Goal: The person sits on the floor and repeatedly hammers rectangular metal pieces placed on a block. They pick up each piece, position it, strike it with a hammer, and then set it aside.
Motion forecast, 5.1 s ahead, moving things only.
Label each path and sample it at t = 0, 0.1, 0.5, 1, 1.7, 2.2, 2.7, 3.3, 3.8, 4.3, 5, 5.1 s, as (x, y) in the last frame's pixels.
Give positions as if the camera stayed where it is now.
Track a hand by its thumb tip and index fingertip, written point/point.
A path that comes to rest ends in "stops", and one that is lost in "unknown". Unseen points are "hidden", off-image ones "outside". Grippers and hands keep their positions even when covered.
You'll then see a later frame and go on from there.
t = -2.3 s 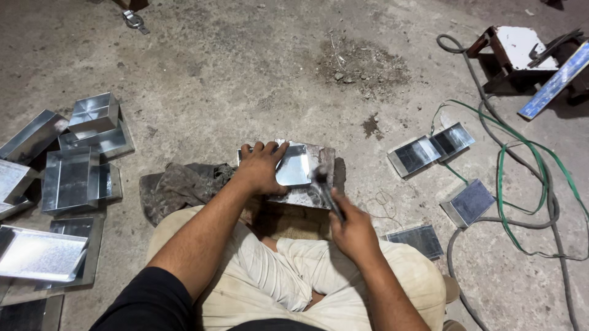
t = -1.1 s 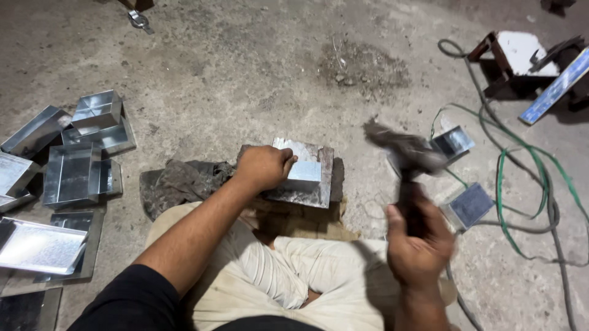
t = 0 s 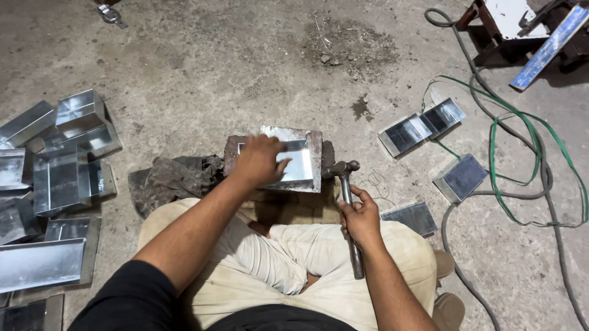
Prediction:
ball-peen hammer: (348, 198) (348, 198) (353, 186) (396, 162) (350, 146) (377, 177) (385, 162) (352, 165) (352, 181) (331, 177) (329, 179) (337, 180)
rectangular sheet-metal tray: (279, 162) (281, 163) (275, 153) (297, 148) (298, 153) (295, 158) (275, 156) (277, 156) (279, 159) (278, 158) (278, 156) (274, 167)
left hand: (288, 161)/(284, 151) (288, 147)/(285, 120) (281, 148)/(289, 135) (274, 146)/(277, 131) (279, 142)/(275, 125) (275, 147)/(272, 126) (278, 158)/(285, 146) (282, 153)/(289, 147) (293, 157)/(284, 135) (279, 185)/(285, 131) (277, 185)/(281, 134) (276, 186)/(272, 137)
right hand: (340, 201)/(348, 187) (339, 203)/(349, 187) (346, 200)/(357, 182) (385, 188)/(403, 164) (346, 171)/(359, 149) (367, 196)/(381, 176) (379, 190)/(395, 168) (344, 187)/(352, 168) (350, 202)/(359, 180) (336, 195)/(339, 177) (332, 198)/(336, 181) (339, 198)/(344, 179)

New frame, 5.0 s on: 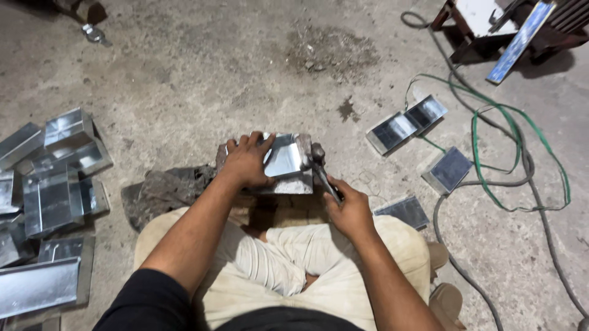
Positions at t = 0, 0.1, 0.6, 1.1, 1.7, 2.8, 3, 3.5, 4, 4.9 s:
ball-peen hammer: (322, 175) (329, 175) (336, 158) (331, 169) (386, 126) (317, 155) (320, 155) (317, 161) (320, 196) (320, 169)
rectangular sheet-metal tray: (271, 156) (268, 167) (255, 170) (260, 164) (296, 155) (276, 168) (274, 166) (274, 173) (428, 132) (428, 132)
rectangular sheet-metal tray: (35, 288) (35, 288) (35, 288) (35, 288) (35, 288) (35, 288) (35, 288) hidden hidden (17, 271)
left hand: (272, 185)/(273, 135) (271, 185)/(264, 138) (262, 163)/(257, 149) (267, 169)/(253, 126) (290, 189)/(283, 131) (272, 193)/(282, 142) (270, 193)/(280, 142) (255, 197)/(277, 147) (384, 151)/(417, 107) (106, 259)/(94, 261)
right hand: (326, 193)/(329, 176) (332, 193)/(336, 174) (329, 179)/(335, 163) (329, 186)/(337, 166) (379, 158)/(389, 137) (323, 169)/(324, 151) (322, 170)/(324, 153) (310, 185)/(316, 173) (310, 176)/(318, 166) (345, 155)/(347, 146)

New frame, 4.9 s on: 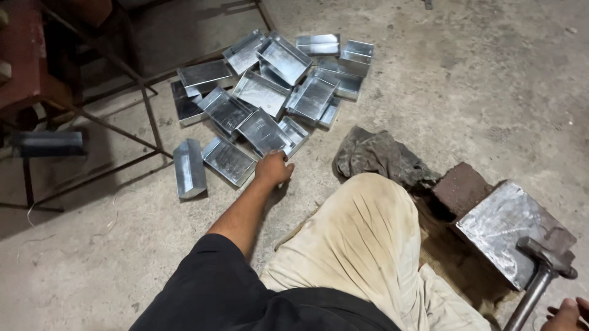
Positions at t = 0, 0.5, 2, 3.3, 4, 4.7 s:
ball-peen hammer: (538, 280) (538, 280) outside (534, 295) outside outside
rectangular sheet-metal tray: (264, 133) (276, 150) (534, 224) (520, 229) (582, 267) (561, 229)
left hand: (292, 167)/(284, 161) (295, 182)/(293, 176) (471, 242)/(514, 193) (495, 206)/(509, 205) (505, 233)/(533, 216) (521, 220)/(528, 219)
right hand: (572, 293)/(586, 288) (545, 292)/(547, 295) outside (529, 320)/(556, 305) outside outside

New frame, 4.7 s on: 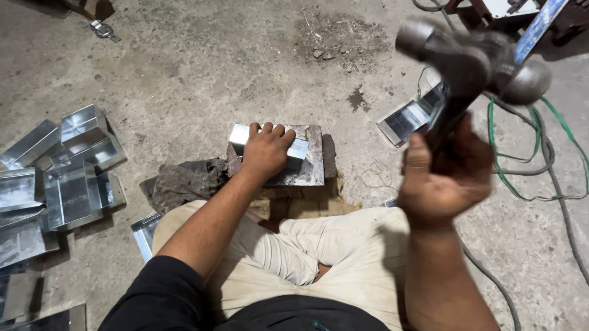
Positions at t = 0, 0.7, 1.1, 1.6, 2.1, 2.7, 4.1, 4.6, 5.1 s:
ball-peen hammer: (456, 97) (344, 153) (399, 85) (295, 119) (354, 134) (345, 159) (377, 146) (310, 159) (325, 164)
rectangular sheet-metal tray: (271, 147) (272, 149) (299, 149) (296, 150) (277, 151) (273, 155) (262, 169) (251, 178) (260, 172)
left hand: (284, 144)/(287, 140) (277, 150)/(285, 132) (279, 152)/(275, 127) (283, 151)/(279, 130) (286, 145)/(293, 139) (286, 172)/(274, 129) (271, 164)/(255, 134) (266, 164)/(251, 145) (272, 176)/(253, 137)
right hand: (417, 146)/(442, 136) (344, 172)/(350, 150) (386, 137)/(398, 124) (305, 145)/(303, 121) (351, 154)/(360, 137) (345, 179)/(352, 157) (374, 177)/(384, 154) (321, 181)/(321, 160) (330, 184)/(332, 163)

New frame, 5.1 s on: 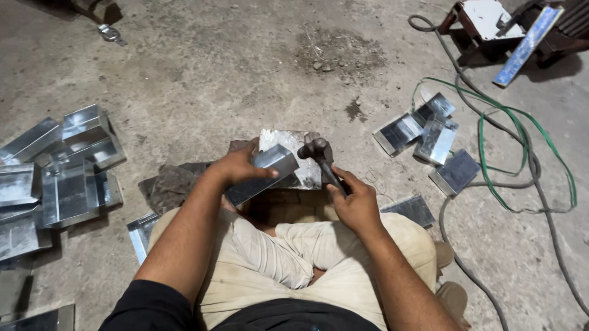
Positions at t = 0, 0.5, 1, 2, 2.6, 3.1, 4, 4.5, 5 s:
ball-peen hammer: (326, 167) (331, 166) (324, 175) (346, 169) (397, 116) (315, 102) (315, 120) (350, 148) (347, 159)
rectangular sheet-metal tray: (261, 174) (272, 159) (269, 162) (268, 160) (307, 162) (305, 164) (303, 164) (287, 178) (275, 151)
left hand: (274, 177)/(256, 139) (279, 183)/(271, 136) (282, 188)/(269, 141) (272, 155)/(279, 147) (282, 164)/(287, 143) (284, 165)/(287, 147) (289, 163)/(289, 143) (288, 161)/(291, 158) (257, 143)/(255, 130)
right hand: (330, 186)/(333, 167) (331, 184)/(336, 166) (328, 192)/(331, 174) (344, 189)/(354, 166) (391, 154)/(415, 126) (325, 135)/(325, 104) (321, 150)/(325, 131) (346, 171)/(356, 148) (347, 185)/(356, 167)

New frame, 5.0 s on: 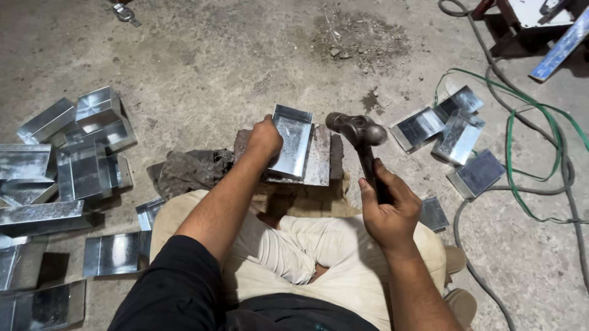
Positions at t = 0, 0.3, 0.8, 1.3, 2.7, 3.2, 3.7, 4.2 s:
ball-peen hammer: (365, 156) (318, 177) (333, 173) (338, 181) (345, 148) (336, 164) (345, 172) (514, 63)
rectangular sheet-metal tray: (289, 142) (288, 141) (286, 141) (282, 141) (284, 143) (284, 141) (290, 156) (317, 147)
left hand: (271, 133)/(269, 119) (270, 132)/(268, 117) (271, 137)/(265, 114) (296, 156)/(306, 143) (298, 167)/(286, 116) (299, 166)/(286, 116) (282, 139)/(285, 135) (298, 152)/(292, 131)
right hand: (363, 183)/(375, 166) (330, 197)/(326, 178) (339, 193)/(342, 175) (340, 198)/(345, 179) (346, 175)/(350, 156) (341, 183)/(344, 163) (347, 193)/(353, 171) (462, 128)/(493, 117)

